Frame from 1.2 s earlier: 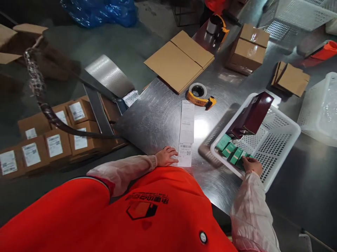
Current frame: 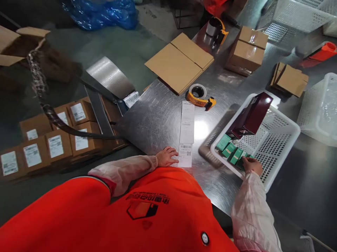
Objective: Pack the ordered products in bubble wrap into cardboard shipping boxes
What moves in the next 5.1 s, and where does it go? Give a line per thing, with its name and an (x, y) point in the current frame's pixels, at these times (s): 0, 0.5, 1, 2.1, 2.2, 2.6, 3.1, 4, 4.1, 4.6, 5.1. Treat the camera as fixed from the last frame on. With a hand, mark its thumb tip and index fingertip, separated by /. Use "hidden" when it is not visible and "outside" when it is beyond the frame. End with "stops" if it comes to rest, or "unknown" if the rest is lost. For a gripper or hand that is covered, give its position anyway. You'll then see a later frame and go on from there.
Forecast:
small bottle with silver cap: hidden hidden hidden hidden hidden hidden hidden (250, 142) (256, 145) (211, 162) (204, 166)
right hand: (243, 157)/(244, 160) (242, 157)/(244, 160) (242, 157)/(244, 160) (242, 157)/(244, 160) (242, 157)/(244, 160) (243, 157)/(244, 160) (243, 158)/(244, 160) (246, 142)/(244, 145) (248, 145)/(248, 148) (205, 166)/(208, 158) (198, 170)/(201, 163)

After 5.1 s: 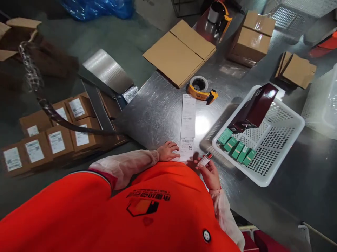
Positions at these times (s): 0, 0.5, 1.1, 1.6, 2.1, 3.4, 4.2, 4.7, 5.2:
small bottle with silver cap: (205, 160) (200, 159) (201, 159) (201, 159) (205, 163) (208, 167) (217, 164) (241, 151) (256, 142)
right hand: (199, 164)/(202, 157) (200, 163)/(198, 158) (200, 164)/(199, 157) (200, 164)/(199, 157) (208, 160)/(201, 158) (214, 160)/(203, 157) (223, 164)/(214, 158) unknown

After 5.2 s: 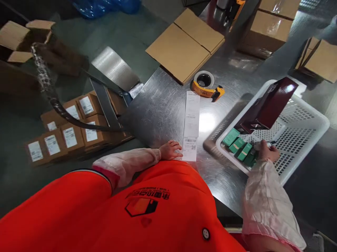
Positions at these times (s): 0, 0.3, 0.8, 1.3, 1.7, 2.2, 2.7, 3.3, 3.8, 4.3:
small bottle with silver cap: (267, 145) (262, 142) (262, 140) (263, 140) (267, 140) (286, 149) (274, 165) (244, 154) (226, 144) (209, 143)
right hand: (261, 142)/(268, 145) (255, 139)/(263, 141) (256, 139)/(264, 140) (256, 139)/(266, 140) (261, 140)/(265, 140) (278, 145)/(287, 144) (265, 152)/(260, 161) (234, 144)/(232, 151) (236, 142)/(226, 137) (211, 144)/(209, 138)

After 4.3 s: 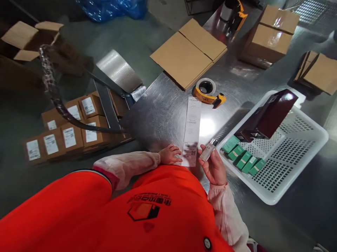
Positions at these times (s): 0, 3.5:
long white shipping label: (192, 131) (192, 148)
left hand: (178, 162)/(181, 161) (198, 136)/(197, 131)
right hand: (211, 151)/(209, 146) (236, 154)/(241, 151)

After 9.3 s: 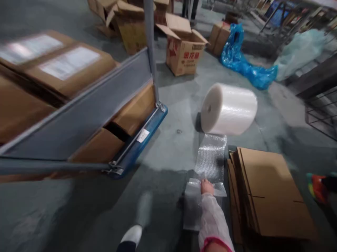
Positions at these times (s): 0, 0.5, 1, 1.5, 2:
bubble wrap roll with loose end: (212, 155) outside hidden hidden hidden
right hand: (201, 184)/(202, 184) outside unknown

